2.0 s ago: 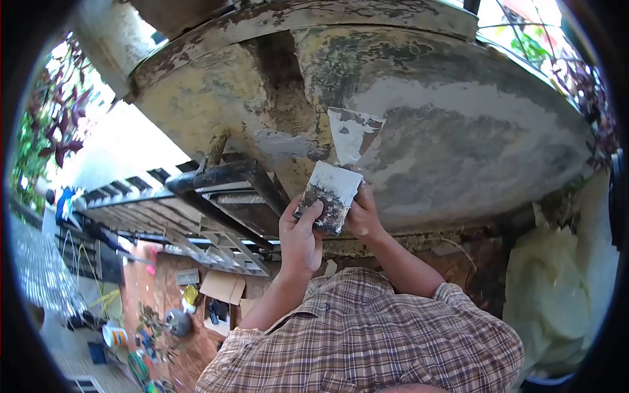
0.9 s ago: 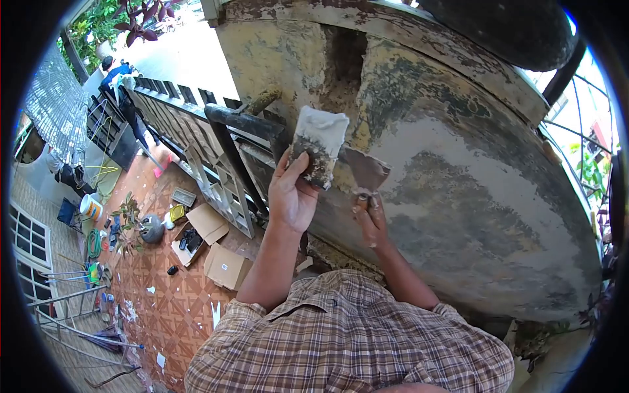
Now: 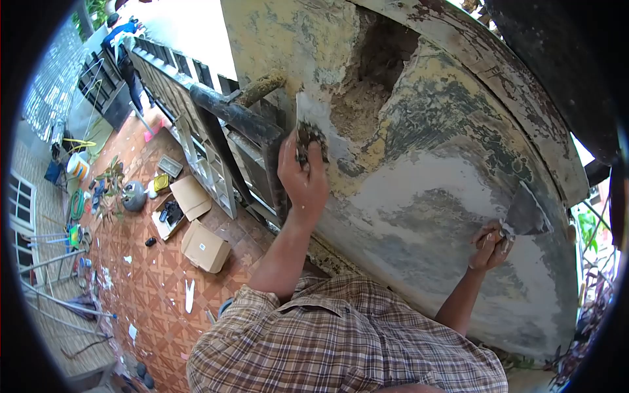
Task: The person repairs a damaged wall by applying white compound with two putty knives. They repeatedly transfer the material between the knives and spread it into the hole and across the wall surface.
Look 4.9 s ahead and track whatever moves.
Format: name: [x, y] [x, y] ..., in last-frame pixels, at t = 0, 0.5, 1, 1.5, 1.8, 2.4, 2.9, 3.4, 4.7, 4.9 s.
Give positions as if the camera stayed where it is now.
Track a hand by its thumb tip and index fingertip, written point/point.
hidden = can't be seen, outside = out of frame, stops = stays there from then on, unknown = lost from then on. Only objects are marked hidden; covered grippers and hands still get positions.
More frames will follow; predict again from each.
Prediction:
rectangular metal putty scraper: [312, 128] [318, 102] [329, 125] [326, 114] [334, 136] [340, 138] [367, 168] [306, 150] [352, 167] [318, 149]
triangular putty knife with wooden handle: [519, 218] [515, 228] [516, 227] [516, 227] [515, 228] stops
left hand: [312, 143]/[304, 128] [333, 125]/[322, 101] [339, 150]/[328, 125] [338, 142]/[325, 117] [342, 159]/[331, 135] [353, 157]/[335, 139] [378, 190]/[366, 170] [314, 158]/[308, 156] [360, 185]/[349, 167] [328, 165]/[316, 152]
right hand: [494, 234]/[499, 225] [487, 240]/[495, 228] stops

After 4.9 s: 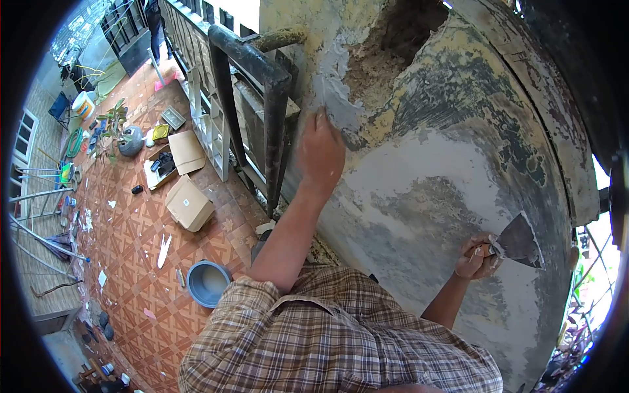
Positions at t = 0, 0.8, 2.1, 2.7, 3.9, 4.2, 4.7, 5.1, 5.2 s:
rectangular metal putty scraper: [323, 108] [318, 109] [343, 146] [318, 110] hidden hidden [309, 75] [316, 69] [317, 68]
triangular putty knife with wooden handle: [512, 243] [512, 241] [511, 237] [514, 230] stops
left hand: [331, 127]/[321, 111] [324, 126]/[318, 116] [351, 158]/[346, 155] [324, 121]/[319, 121] [339, 54]/[328, 61] [380, 37]/[367, 45] [322, 91]/[317, 85] [339, 50]/[330, 55] [348, 48]/[339, 54]

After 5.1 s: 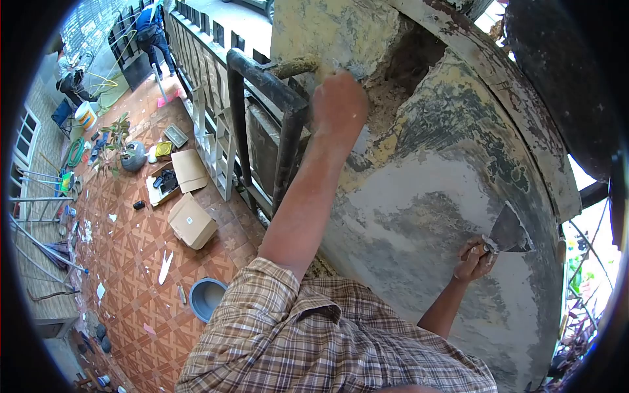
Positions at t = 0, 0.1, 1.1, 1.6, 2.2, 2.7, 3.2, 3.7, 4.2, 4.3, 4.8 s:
rectangular metal putty scraper: [331, 99] [332, 98] [343, 87] [338, 118] [344, 123] [342, 113] [349, 146] [328, 183] [314, 138] [336, 134] [353, 135]
triangular putty knife with wooden handle: [503, 234] [504, 234] [503, 233] [502, 235] [503, 234] [506, 232] [502, 224] [410, 199] [367, 194] [362, 187] [346, 181]
left hand: [351, 82]/[343, 86] [359, 80]/[350, 85] [343, 109]/[340, 91] [334, 143]/[336, 123] [347, 139]/[342, 124] [342, 132]/[338, 115] [353, 162]/[350, 148] [314, 179]/[321, 175] [307, 146]/[310, 137] [322, 140]/[325, 124] [325, 155]/[349, 133]
right hand: [477, 248]/[484, 237] [477, 248]/[484, 237] [476, 248]/[484, 238] [477, 248]/[484, 237] [477, 248]/[485, 237] [478, 247]/[486, 235] [478, 243]/[484, 234] [399, 226]/[398, 224] [359, 227]/[357, 231] [353, 225]/[352, 224] [323, 209]/[332, 199]

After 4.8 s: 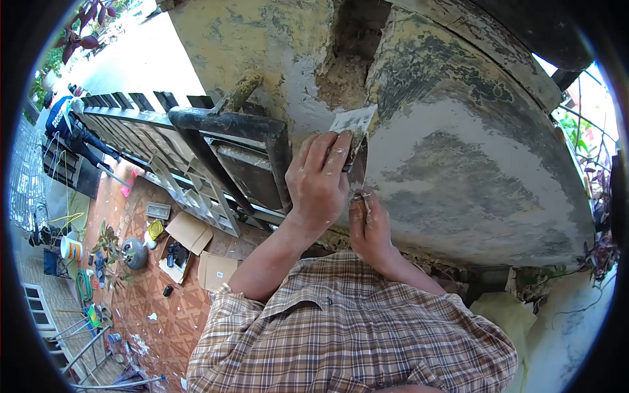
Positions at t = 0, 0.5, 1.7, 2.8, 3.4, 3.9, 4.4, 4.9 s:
rectangular metal putty scraper: [349, 133] [332, 130] [295, 152] [314, 135] [325, 174] [273, 147] [283, 145] [314, 150]
triangular putty knife with wooden handle: [358, 172] [344, 170] [363, 138] [336, 168] [346, 140] [345, 135] [341, 146] [353, 172]
left hand: [333, 163]/[346, 134] [320, 167]/[328, 135] [293, 167]/[291, 154] [310, 147]/[318, 153] [314, 161]/[323, 174] [249, 150]/[238, 142] [268, 142]/[257, 136] [292, 147]/[286, 137]
right hand: [353, 207]/[355, 194] [337, 209]/[341, 189] [358, 179]/[358, 176] [349, 192]/[352, 177] [359, 170]/[363, 164] [353, 170]/[360, 165] [343, 183]/[351, 171] [361, 185]/[363, 175]

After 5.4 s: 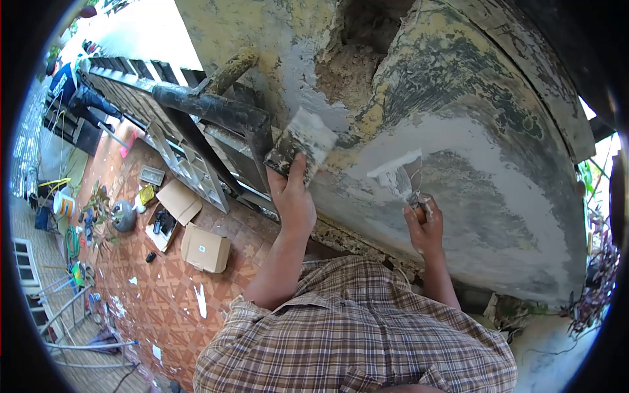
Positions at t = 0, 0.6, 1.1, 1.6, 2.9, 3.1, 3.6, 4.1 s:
rectangular metal putty scraper: [301, 146] [328, 120] [333, 134] [338, 124] [356, 120] [362, 126] [312, 157] [289, 163]
triangular putty knife with wooden handle: [403, 180] [406, 197] [399, 200] [395, 201] [394, 201] [395, 202] [373, 182] [340, 178]
left hand: [299, 155]/[291, 144] [333, 145]/[331, 129] [332, 148]/[332, 146] [346, 145]/[342, 133] [367, 132]/[356, 129] [367, 139]/[360, 138] [297, 167]/[288, 155] [279, 177]/[271, 171]
right hand: [407, 206]/[412, 199] [414, 218]/[416, 210] [409, 222]/[411, 213] [406, 223]/[409, 215] [404, 222]/[407, 213] [404, 222]/[407, 214] [390, 215]/[386, 205] [357, 213]/[354, 205]

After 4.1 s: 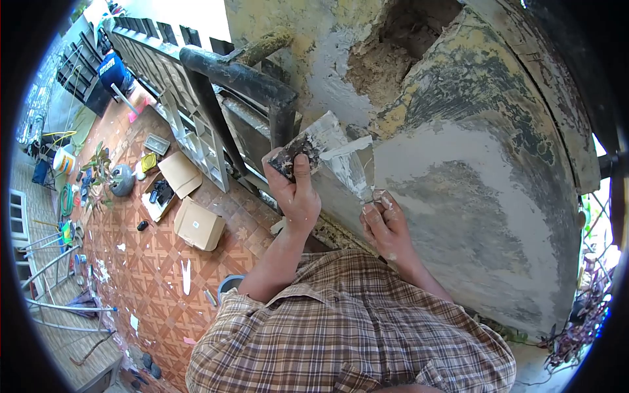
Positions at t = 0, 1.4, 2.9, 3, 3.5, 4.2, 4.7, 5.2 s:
rectangular metal putty scraper: [309, 145] [318, 144] [342, 86] [344, 91] [339, 92] [323, 134] [304, 143] [312, 151]
triangular putty knife with wooden handle: [355, 170] [375, 156] [411, 190] [409, 188] [400, 190] [395, 186] [328, 171] [325, 174]
left hand: [297, 157]/[289, 150] [303, 145]/[294, 128] [346, 101]/[343, 89] [349, 109]/[347, 99] [343, 107]/[340, 95] [333, 139]/[327, 131] [298, 159]/[287, 149] [307, 171]/[292, 160]
right hand: [367, 207]/[364, 199] [373, 196]/[381, 183] [414, 216]/[418, 211] [413, 217]/[416, 212] [405, 219]/[409, 213] [398, 217]/[401, 208] [353, 200]/[344, 209] [342, 201]/[332, 212]

